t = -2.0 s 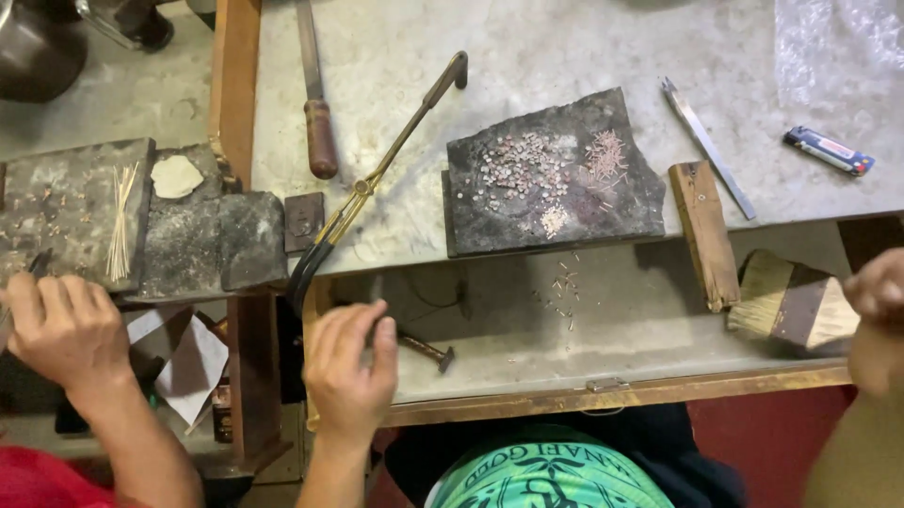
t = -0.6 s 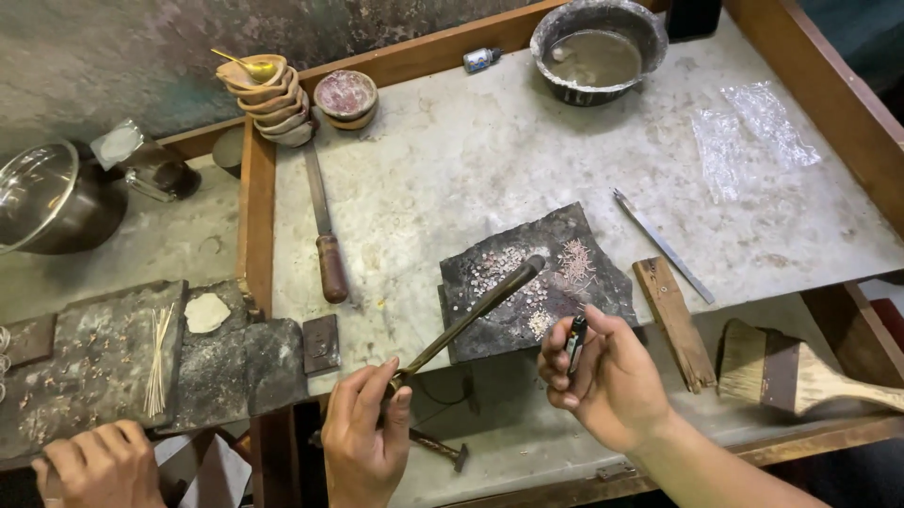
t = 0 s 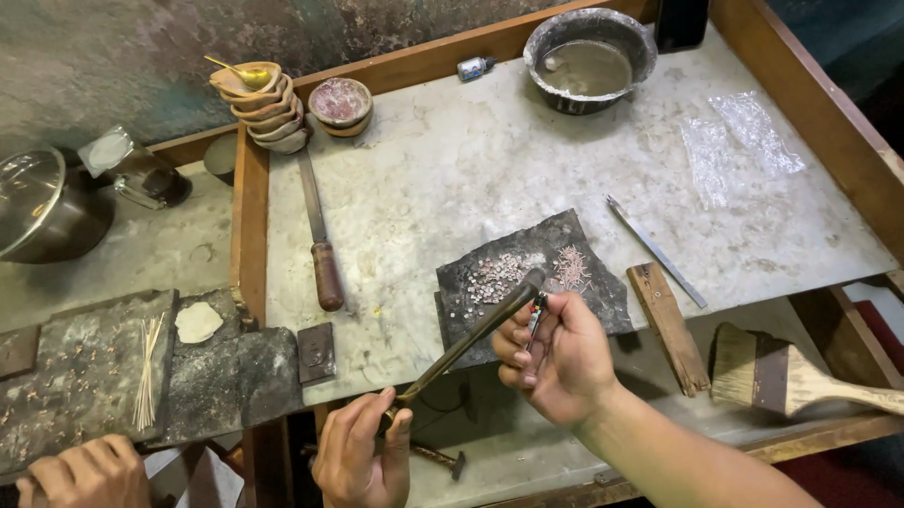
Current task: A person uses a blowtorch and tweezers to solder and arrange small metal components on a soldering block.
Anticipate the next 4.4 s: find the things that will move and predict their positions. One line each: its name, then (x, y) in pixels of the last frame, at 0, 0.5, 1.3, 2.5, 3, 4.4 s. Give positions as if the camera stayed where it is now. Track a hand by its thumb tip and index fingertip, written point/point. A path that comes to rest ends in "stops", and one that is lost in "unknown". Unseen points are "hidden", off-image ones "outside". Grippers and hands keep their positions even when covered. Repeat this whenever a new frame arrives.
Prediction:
brass blowtorch: (428, 377) (422, 367) (394, 342) (386, 343) (399, 355) (382, 340)
blue patterned lighter: (535, 320) (542, 329) (748, 243) (738, 240) stops
long steel tweezers: (657, 253) (657, 253) (657, 253) (741, 302) (725, 370) (646, 332)
left hand: (406, 414)/(391, 392) (401, 404)/(385, 384) (374, 370)/(361, 356) (361, 372)/(357, 359) (377, 377)/(371, 365) (354, 366)/(347, 355)
right hand: (543, 298)/(534, 324) (553, 307)/(537, 328) (646, 251)/(662, 247) (770, 306)/(741, 305) (676, 358)/(672, 340) (616, 336)/(621, 322)

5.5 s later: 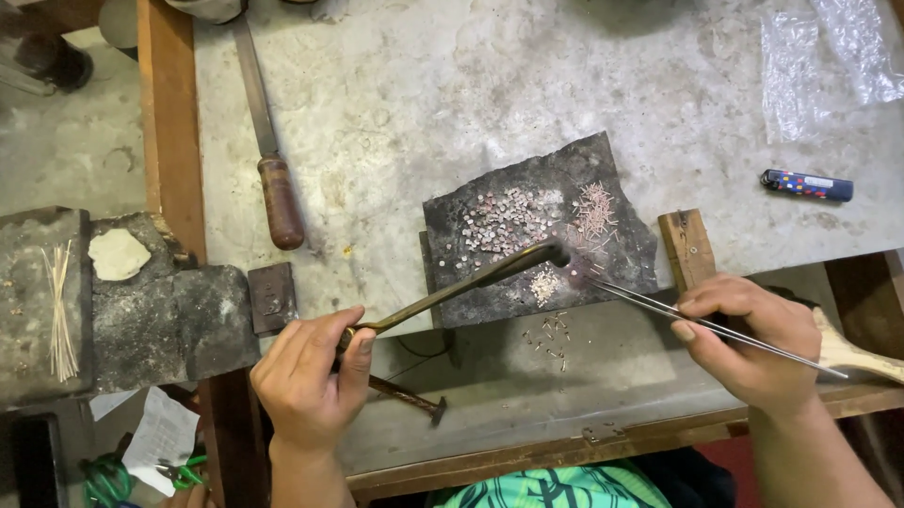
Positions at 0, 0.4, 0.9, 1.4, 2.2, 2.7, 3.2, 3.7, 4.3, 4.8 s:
brass blowtorch: (400, 316) (400, 314) (400, 314) (400, 313) (389, 312) (391, 312) (407, 313) (431, 313) (412, 310) (415, 310)
long steel tweezers: (718, 329) (713, 324) (704, 325) (701, 328) (707, 320) (705, 325) (734, 320) stops
left hand: (370, 334)/(360, 315) (367, 334)/(358, 315) (367, 332)/(357, 314) (367, 330)/(358, 315) (356, 332)/(348, 316) (358, 331)/(351, 315) (373, 331)/(364, 313) (401, 331)/(389, 309) (381, 329)/(370, 309) (384, 328)/(372, 308)
right hand: (677, 323)/(689, 312) (672, 320)/(683, 309) (657, 328)/(668, 308) (656, 327)/(664, 311) (668, 322)/(673, 302) (661, 323)/(673, 306) (703, 307)/(714, 300) (690, 310)/(699, 303) stops

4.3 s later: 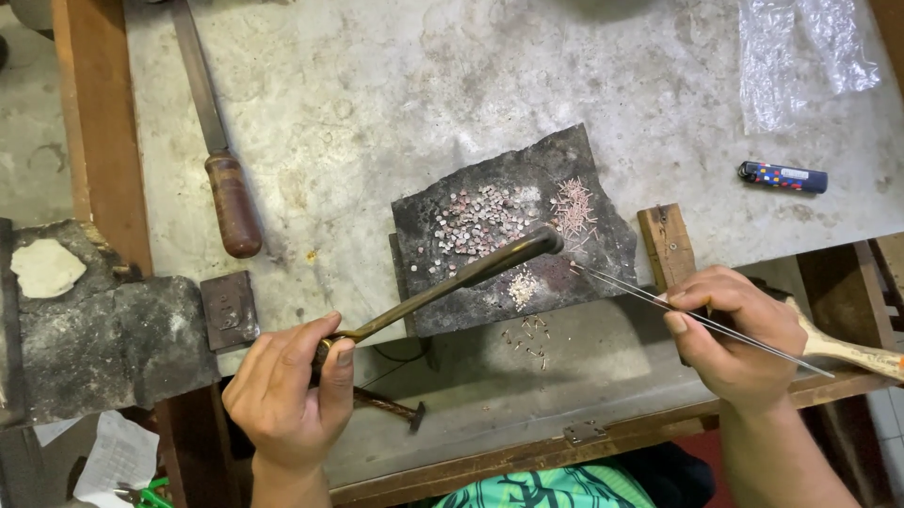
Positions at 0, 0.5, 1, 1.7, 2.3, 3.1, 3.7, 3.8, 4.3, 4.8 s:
brass blowtorch: (381, 322) (385, 322) (405, 324) stops
long steel tweezers: (706, 322) (709, 322) (728, 322) stops
left hand: (347, 346)/(335, 322) (351, 344)/(337, 321) (370, 348)/(357, 323) stops
right hand: (668, 309)/(678, 303) (670, 311)/(680, 299) (689, 308)/(697, 303) stops

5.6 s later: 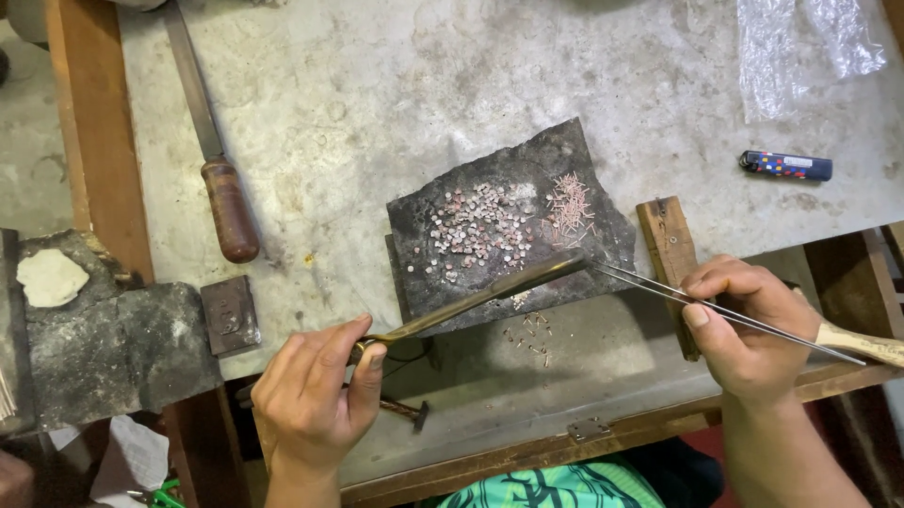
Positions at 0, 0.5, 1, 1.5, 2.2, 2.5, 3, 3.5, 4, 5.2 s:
brass blowtorch: (412, 327) (416, 326) (416, 325) (418, 325) (340, 313) (341, 313) (340, 313) (334, 319) (333, 319) (350, 318)
long steel tweezers: (733, 315) (733, 314) (733, 315) (733, 316) (723, 313) (720, 311) (707, 360) (714, 421) (661, 421) (688, 323)
left hand: (378, 350)/(367, 323) (383, 347)/(371, 320) (383, 347)/(372, 320) (386, 347)/(375, 322) (306, 347)/(297, 322) (307, 346)/(299, 322) (305, 348)/(298, 324) (299, 355)/(294, 327) (294, 355)/(293, 328) (318, 345)/(312, 322)
right hand: (690, 303)/(699, 293) (693, 305)/(701, 293) (690, 304)/(701, 294) (691, 305)/(700, 295) (687, 303)/(694, 296) (686, 302)/(689, 297) (677, 342)/(682, 341) (693, 421)/(709, 418) (635, 411)/(635, 401) (644, 316)/(653, 299)

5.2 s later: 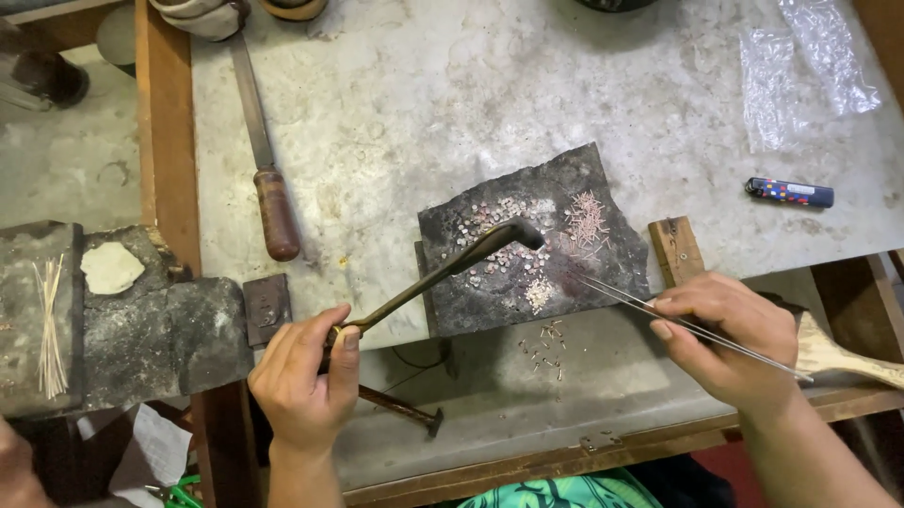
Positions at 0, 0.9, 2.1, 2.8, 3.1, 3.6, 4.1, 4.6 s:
brass blowtorch: (381, 312) (391, 316) (394, 318) (394, 319) (394, 318) (408, 322) (427, 323) (430, 321)
long steel tweezers: (695, 329) (697, 343) (697, 349) (688, 339) (690, 340) (705, 334) (725, 330) (724, 332)
left hand: (353, 333)/(346, 314) (360, 334)/(353, 315) (362, 335)/(356, 316) (362, 336)/(355, 315) (362, 336)/(355, 315) (379, 341)/(369, 317) (396, 340)/(389, 318) (401, 340)/(390, 317)
right hand: (653, 322)/(662, 306) (659, 338)/(668, 324) (660, 345)/(664, 333) (645, 342)/(658, 317) (649, 342)/(661, 320) (676, 327)/(690, 314) (698, 317)/(711, 310) (701, 319)/(710, 314)

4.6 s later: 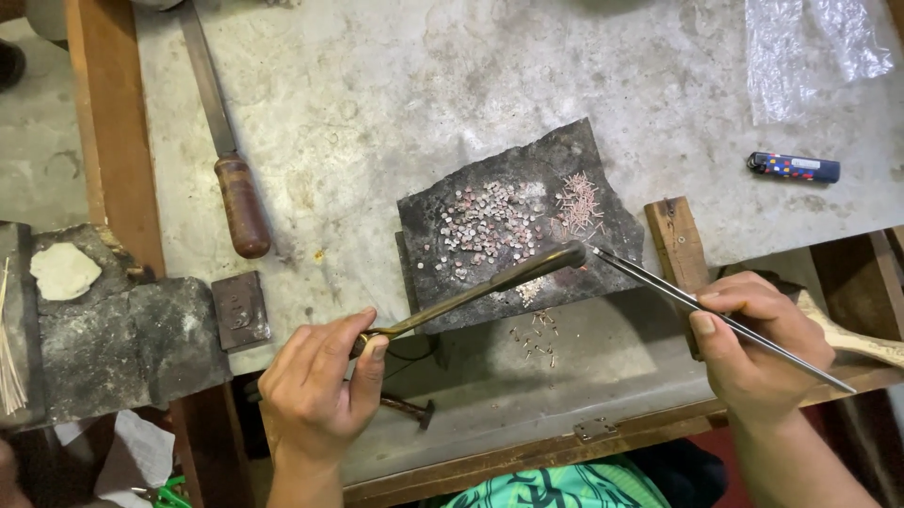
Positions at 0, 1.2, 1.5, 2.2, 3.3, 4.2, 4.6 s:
brass blowtorch: (414, 320) (414, 321) (415, 321) (367, 313) (379, 312) (408, 322) (413, 321)
long steel tweezers: (725, 320) (725, 320) (726, 321) (708, 329) (704, 330) (714, 330) (715, 329)
left hand: (382, 343)/(371, 317) (383, 344)/(369, 315) (382, 345)/(369, 316) (334, 342)/(325, 319) (347, 338)/(337, 316) (377, 344)/(364, 318) (380, 345)/(370, 318)
right hand: (701, 307)/(710, 302) (700, 307)/(710, 302) (701, 306)/(710, 303) (675, 316)/(687, 308) (666, 317)/(682, 308) (679, 319)/(691, 307) (676, 319)/(690, 307)

